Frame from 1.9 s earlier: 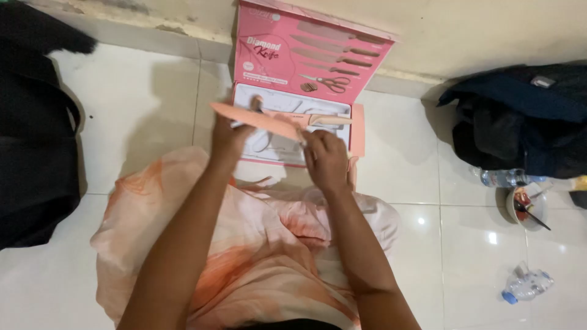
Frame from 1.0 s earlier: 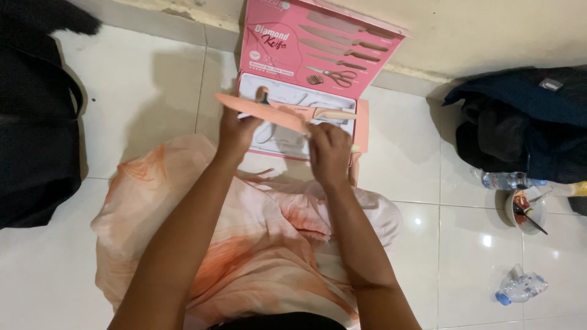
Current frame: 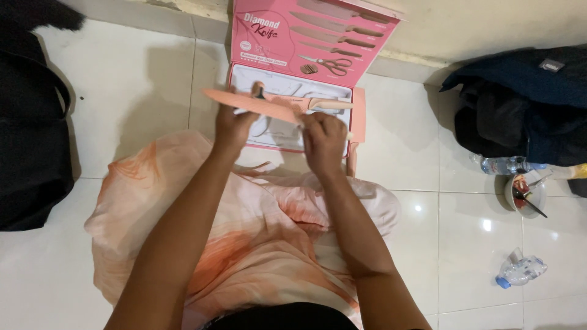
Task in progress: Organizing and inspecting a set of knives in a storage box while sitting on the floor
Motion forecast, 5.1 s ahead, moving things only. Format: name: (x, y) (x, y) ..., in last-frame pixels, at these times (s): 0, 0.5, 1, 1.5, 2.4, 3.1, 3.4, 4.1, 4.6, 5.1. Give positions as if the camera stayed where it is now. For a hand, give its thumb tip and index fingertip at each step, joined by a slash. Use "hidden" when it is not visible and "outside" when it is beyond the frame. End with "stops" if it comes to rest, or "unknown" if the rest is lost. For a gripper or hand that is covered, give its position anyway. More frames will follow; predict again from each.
large pink knife with cream handle: (277, 112) (295, 105) (274, 113) (294, 104) (321, 97) (298, 111) (314, 107) (275, 119) (339, 100) (273, 114)
small handheld knife sharpener: (257, 94) (259, 100) (260, 97) (258, 99) (233, 84) (254, 91) (250, 85) (269, 105) (220, 73) (268, 103)
left hand: (260, 111)/(244, 89) (261, 106)/(234, 91) (268, 110)/(245, 85) (262, 105)/(237, 92) (238, 92)/(210, 81) (257, 98)/(230, 83) (253, 94)/(224, 81) (273, 118)/(249, 94) (227, 81)/(198, 75) (274, 120)/(251, 92)
right hand: (303, 125)/(301, 118) (316, 119)/(315, 110) (301, 129)/(296, 120) (314, 120)/(315, 111) (342, 120)/(342, 110) (322, 120)/(320, 114) (337, 118)/(338, 110) (301, 128)/(296, 125) (353, 117)/(355, 110) (296, 130)/(295, 123)

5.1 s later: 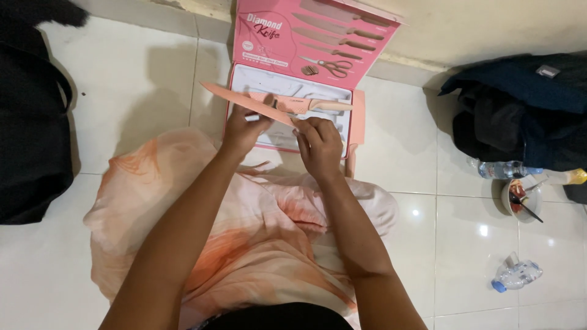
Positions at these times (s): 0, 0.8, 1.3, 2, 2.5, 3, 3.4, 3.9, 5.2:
large pink knife with cream handle: (274, 114) (282, 110) (322, 109) (280, 112) (311, 108) (277, 116) (332, 109) (275, 111) (282, 115)
small handheld knife sharpener: (270, 104) (273, 116) (221, 74) (259, 94) (252, 95) (266, 100) (228, 76) (274, 105) (270, 103)
left hand: (274, 120)/(253, 92) (276, 119)/(260, 101) (229, 86)/(201, 77) (261, 110)/(244, 91) (253, 101)/(232, 89) (266, 110)/(244, 94) (234, 85)/(209, 76) (273, 118)/(264, 101) (271, 117)/(255, 96)
right hand: (297, 130)/(296, 123) (307, 125)/(306, 121) (338, 118)/(336, 114) (304, 126)/(301, 122) (334, 119)/(334, 114) (301, 128)/(301, 126) (346, 120)/(348, 115) (296, 129)/(299, 129) (298, 128)/(301, 121)

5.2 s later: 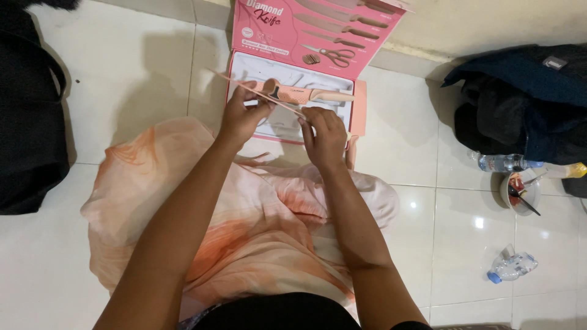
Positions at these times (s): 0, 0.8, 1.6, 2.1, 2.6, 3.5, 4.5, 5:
large pink knife with cream handle: (283, 105) (293, 97) (290, 100) (292, 100) (393, 245) (342, 178) (315, 97) (278, 104)
small handheld knife sharpener: (271, 92) (278, 103) (254, 79) (254, 82) (255, 75) (251, 76) (208, 55) (275, 97)
left hand: (271, 106)/(255, 85) (279, 113)/(263, 93) (257, 90)/(233, 73) (255, 91)/(228, 72) (258, 86)/(232, 66) (252, 89)/(231, 68) (214, 65)/(188, 55) (273, 109)/(255, 86)
right hand: (299, 118)/(302, 111) (310, 114)/(312, 108) (311, 115)/(314, 110) (313, 116)/(313, 108) (362, 192)/(346, 176) (334, 153)/(341, 150) (332, 112)/(334, 103) (297, 115)/(296, 107)

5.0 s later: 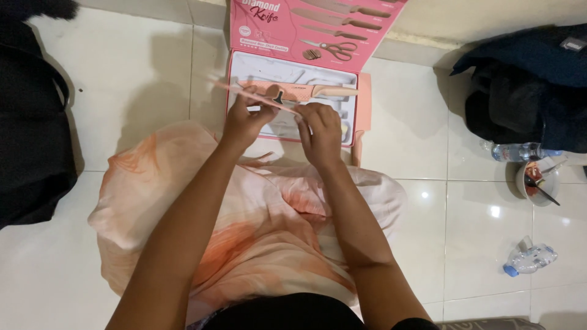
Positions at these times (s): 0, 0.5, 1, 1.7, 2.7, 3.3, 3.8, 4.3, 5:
large pink knife with cream handle: (278, 105) (314, 93) (281, 103) (273, 106) (307, 95) (274, 106) (281, 103) (309, 91) (282, 101)
small handheld knife sharpener: (275, 96) (194, 52) (276, 99) (262, 91) (214, 59) (272, 95) (262, 88) (254, 78) (262, 86)
left hand: (273, 109)/(255, 86) (200, 66)/(182, 56) (277, 108)/(265, 93) (266, 99)/(248, 82) (220, 68)/(203, 59) (276, 114)/(261, 92) (264, 98)/(245, 79) (252, 85)/(245, 77) (267, 98)/(251, 79)
right hand: (298, 115)/(296, 107) (335, 108)/(331, 98) (300, 114)/(301, 108) (295, 117)/(294, 110) (325, 106)/(325, 104) (296, 114)/(296, 110) (302, 112)/(302, 107) (325, 103)/(326, 103) (302, 112)/(304, 108)

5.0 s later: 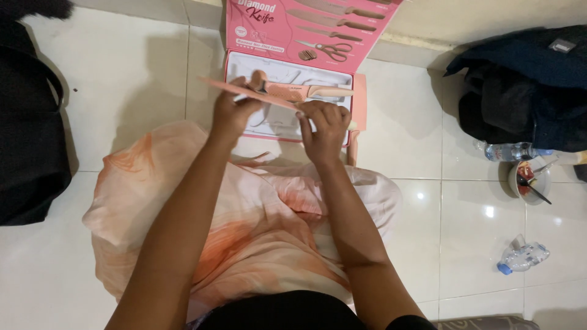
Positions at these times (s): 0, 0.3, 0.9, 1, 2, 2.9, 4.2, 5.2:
large pink knife with cream handle: (278, 101) (317, 91) (272, 105) (265, 106) (294, 88) (292, 92) (324, 84) (321, 87)
small handheld knife sharpener: (259, 86) (191, 40) (266, 94) (266, 94) (260, 92) (233, 70) (176, 41) (193, 45)
left hand: (263, 98)/(247, 80) (202, 55)/(189, 42) (273, 112)/(262, 92) (274, 113)/(262, 91) (264, 107)/(254, 89) (237, 81)/(232, 76) (189, 49)/(183, 50) (208, 54)/(185, 51)
right hand: (298, 112)/(300, 108) (333, 104)/(336, 94) (292, 118)/(293, 108) (288, 121)/(289, 110) (314, 106)/(311, 92) (317, 105)/(311, 95) (346, 104)/(343, 87) (338, 102)/(337, 93)

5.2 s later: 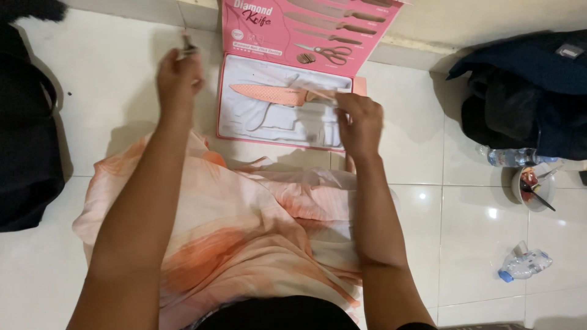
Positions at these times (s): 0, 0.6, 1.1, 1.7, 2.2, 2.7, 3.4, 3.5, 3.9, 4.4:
large pink knife with cream handle: (318, 93) (277, 99) (316, 96) (275, 105) (313, 101) (288, 94) (264, 110) (279, 100) (342, 65) (268, 104)
small handheld knife sharpener: (188, 50) (267, 108) (221, 66) (264, 103) (228, 70) (258, 89) (265, 100) (256, 88) (230, 74) (261, 90)
left hand: (204, 59)/(181, 54) (271, 120)/(255, 99) (228, 76)/(211, 62) (271, 119)/(263, 101) (235, 78)/(215, 65) (260, 100)/(241, 86) (264, 110)/(247, 87) (258, 94)/(244, 76) (239, 87)/(220, 75) (264, 109)/(258, 103)
right hand: (335, 108)/(335, 100) (298, 118)/(298, 111) (339, 109)/(338, 100) (299, 121)/(297, 115) (333, 112)/(331, 101) (306, 114)/(308, 105) (290, 123)/(289, 117) (300, 118)/(300, 110) (354, 104)/(366, 83) (300, 122)/(294, 110)

